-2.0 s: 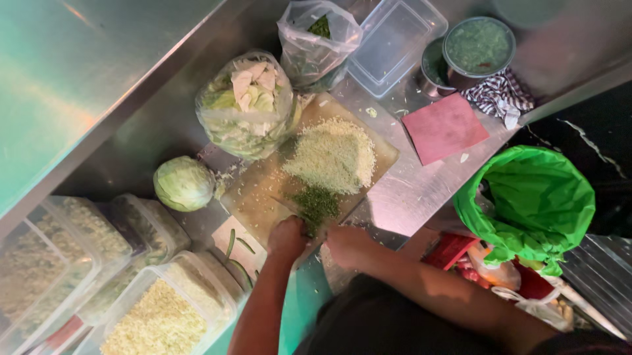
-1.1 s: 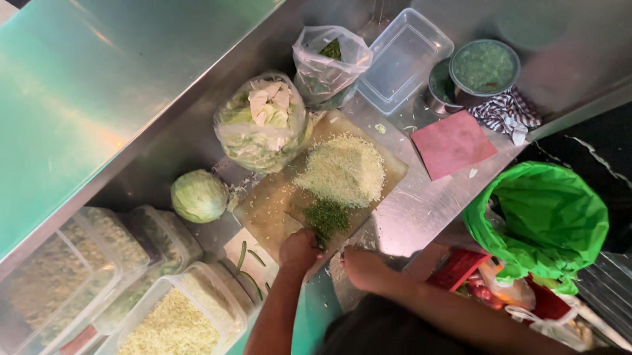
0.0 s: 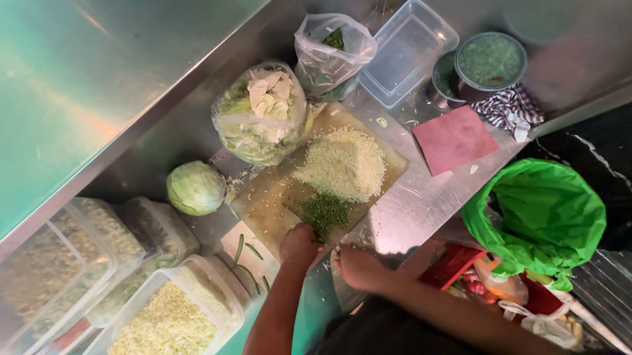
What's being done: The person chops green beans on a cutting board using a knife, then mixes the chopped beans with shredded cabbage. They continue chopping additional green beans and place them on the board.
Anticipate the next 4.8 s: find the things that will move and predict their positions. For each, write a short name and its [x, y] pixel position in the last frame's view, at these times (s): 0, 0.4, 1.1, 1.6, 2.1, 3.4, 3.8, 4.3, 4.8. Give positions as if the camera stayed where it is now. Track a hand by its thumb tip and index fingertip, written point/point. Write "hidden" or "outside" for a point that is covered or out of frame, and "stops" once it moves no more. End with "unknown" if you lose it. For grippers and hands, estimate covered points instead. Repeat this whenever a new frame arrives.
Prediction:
right hand: [335, 258]/[340, 255] [339, 243]/[351, 237] [347, 249]/[356, 244] [335, 248]/[345, 242] [345, 256]/[348, 251] [338, 262]/[347, 258] [339, 254]/[351, 244] [342, 250]/[348, 240] [344, 249]/[354, 243]

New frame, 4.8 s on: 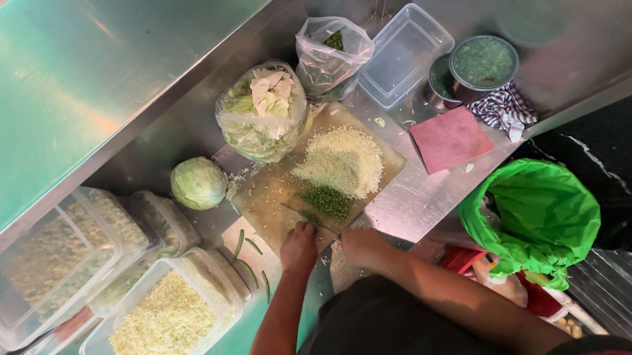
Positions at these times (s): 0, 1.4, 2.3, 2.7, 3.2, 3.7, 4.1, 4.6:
right hand: [341, 246]/[351, 241] [336, 247]/[344, 242] [336, 249]/[342, 244] [335, 249]/[342, 240] [335, 257]/[344, 251] [344, 242]/[355, 237] [337, 244]/[347, 237] [342, 250]/[349, 244]

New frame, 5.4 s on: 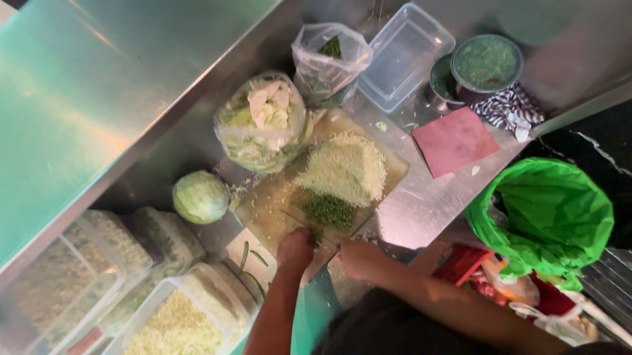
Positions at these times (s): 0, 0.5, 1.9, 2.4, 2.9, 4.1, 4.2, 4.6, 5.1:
kitchen knife: [315, 232] [319, 203] [320, 238] [309, 230] [311, 231] [305, 232] stops
right hand: [342, 265]/[350, 258] [338, 238]/[351, 234] [349, 259]/[353, 256] [337, 264]/[346, 263] [336, 260]/[345, 255] [332, 269]/[342, 263] stops

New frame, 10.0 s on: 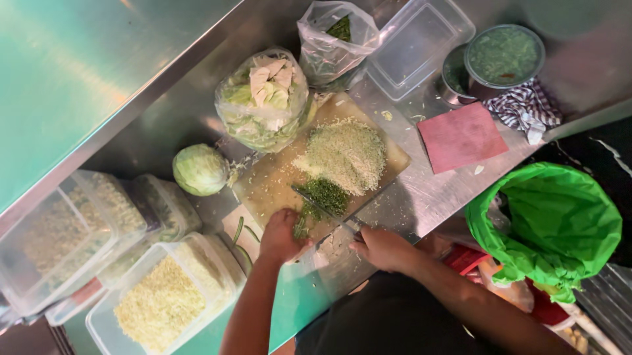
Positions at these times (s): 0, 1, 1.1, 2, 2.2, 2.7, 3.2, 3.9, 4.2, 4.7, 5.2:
kitchen knife: [327, 213] [322, 213] [328, 215] [370, 197] [370, 194] [363, 201] [344, 211] [340, 215] [332, 224] [303, 225] [306, 227]
left hand: [311, 244]/[299, 215] [301, 216]/[296, 214] [297, 216]/[295, 210] [302, 180]/[305, 179] [301, 184]/[304, 184] [310, 199]/[311, 196] [281, 228]/[285, 225] [292, 222]/[294, 214] [281, 233]/[284, 219] [300, 237]/[294, 227] [303, 234]/[299, 232]
right hand: [350, 245]/[364, 240] [341, 253]/[360, 249] [346, 257]/[366, 257] [378, 243]/[395, 248] [378, 241]/[395, 248] [376, 248]/[393, 249] [362, 255]/[381, 253] [359, 259]/[378, 255] [349, 258]/[364, 253] [323, 255]/[336, 252] [326, 253]/[338, 251]

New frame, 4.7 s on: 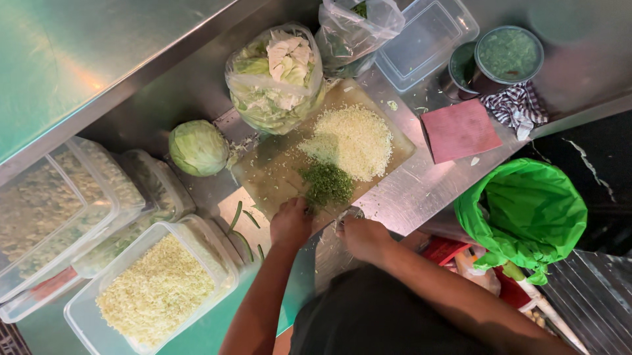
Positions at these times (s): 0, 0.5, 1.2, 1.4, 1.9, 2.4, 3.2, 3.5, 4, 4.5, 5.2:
kitchen knife: [316, 203] [316, 206] [314, 202] [314, 201] [313, 197] [320, 205] [318, 208] [318, 210] [317, 203] [325, 190] [323, 195]
right hand: [337, 233]/[348, 231] [337, 232]/[347, 232] [338, 245]/[342, 243] [336, 236]/[347, 230] [334, 228]/[346, 222] [343, 233]/[351, 224] [337, 234]/[346, 231] [334, 232]/[343, 229] [339, 229]/[349, 227] [349, 219]/[359, 214] [352, 221]/[360, 216]

